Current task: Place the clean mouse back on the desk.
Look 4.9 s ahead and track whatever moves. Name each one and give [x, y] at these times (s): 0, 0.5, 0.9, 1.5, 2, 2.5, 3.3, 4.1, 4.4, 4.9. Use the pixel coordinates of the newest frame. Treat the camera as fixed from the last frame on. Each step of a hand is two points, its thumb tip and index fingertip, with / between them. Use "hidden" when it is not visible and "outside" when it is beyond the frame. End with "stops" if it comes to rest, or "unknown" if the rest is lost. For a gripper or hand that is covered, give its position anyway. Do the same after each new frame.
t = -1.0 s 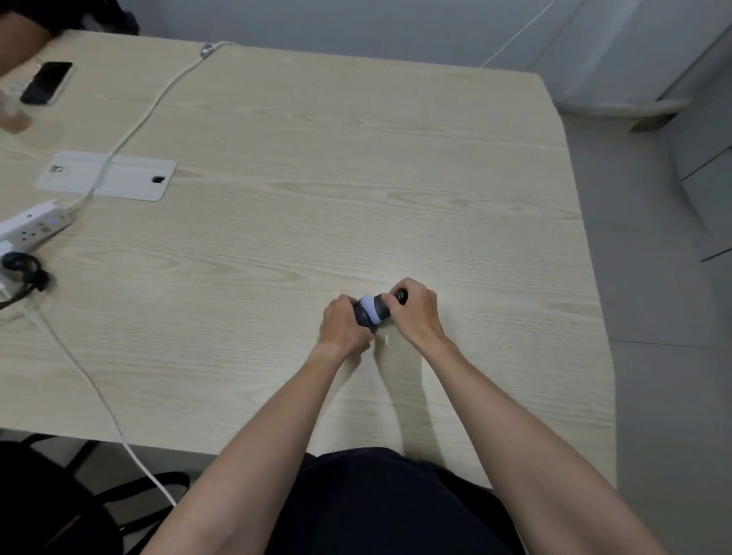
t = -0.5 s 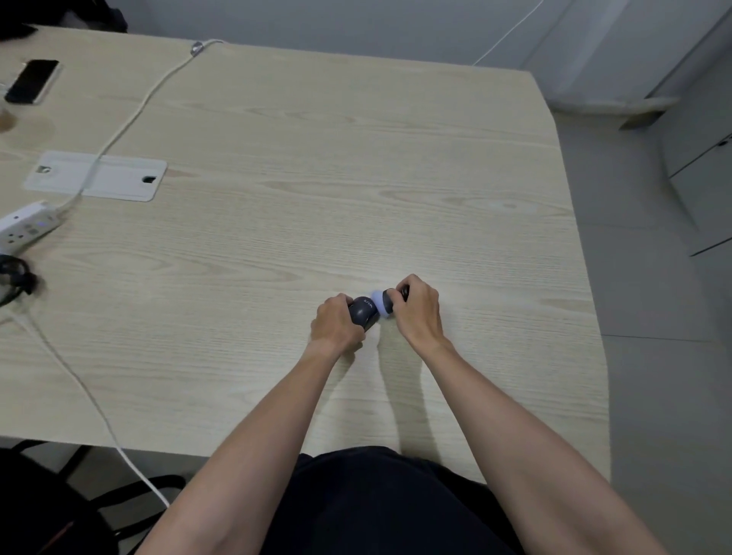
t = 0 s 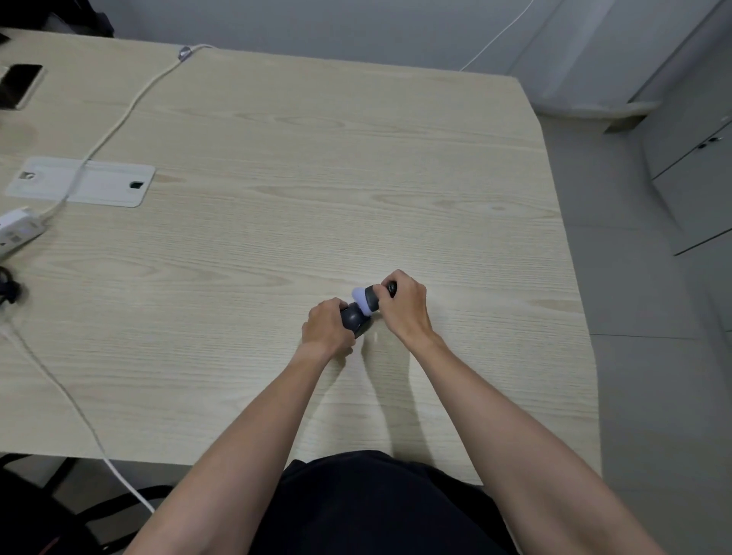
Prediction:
small brush with black handle and lavender head: [372, 298] [373, 309] [375, 313] [372, 302] [357, 296] [358, 302] [357, 305] [354, 299] [355, 297] [349, 304]
left hand: [351, 346]/[347, 313] [343, 344]/[355, 316] [336, 345]/[341, 285] [338, 348]/[334, 289] [338, 346]/[337, 319] [331, 347]/[341, 318] [350, 346]/[329, 302] [371, 344]/[333, 315] [360, 354]/[335, 324] [369, 341]/[329, 328]
right hand: [382, 288]/[383, 293] [382, 295]/[384, 301] [386, 299]/[389, 305] [381, 287]/[382, 295] [363, 285]/[368, 296] [366, 292]/[372, 303] [363, 293]/[366, 299] [360, 283]/[365, 290] [360, 282]/[365, 289] [357, 294]/[358, 298]

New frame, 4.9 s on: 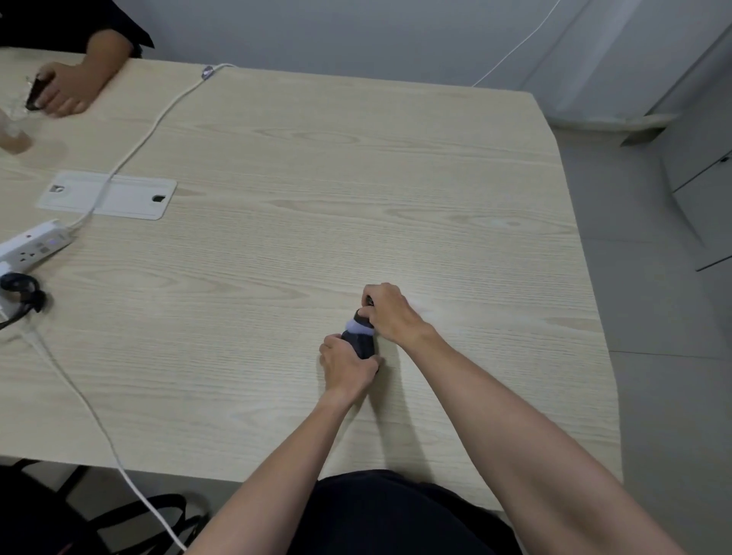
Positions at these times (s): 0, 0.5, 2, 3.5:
small brush with black handle and lavender head: [363, 319] [377, 314] [402, 333] [421, 349]
left hand: [382, 357]/[342, 342] [381, 359]/[341, 343] [374, 367]/[346, 345] [374, 363]/[352, 331]
right hand: [370, 309]/[372, 313] [379, 300]/[384, 307] [413, 329]/[414, 335] [416, 364]/[424, 370]

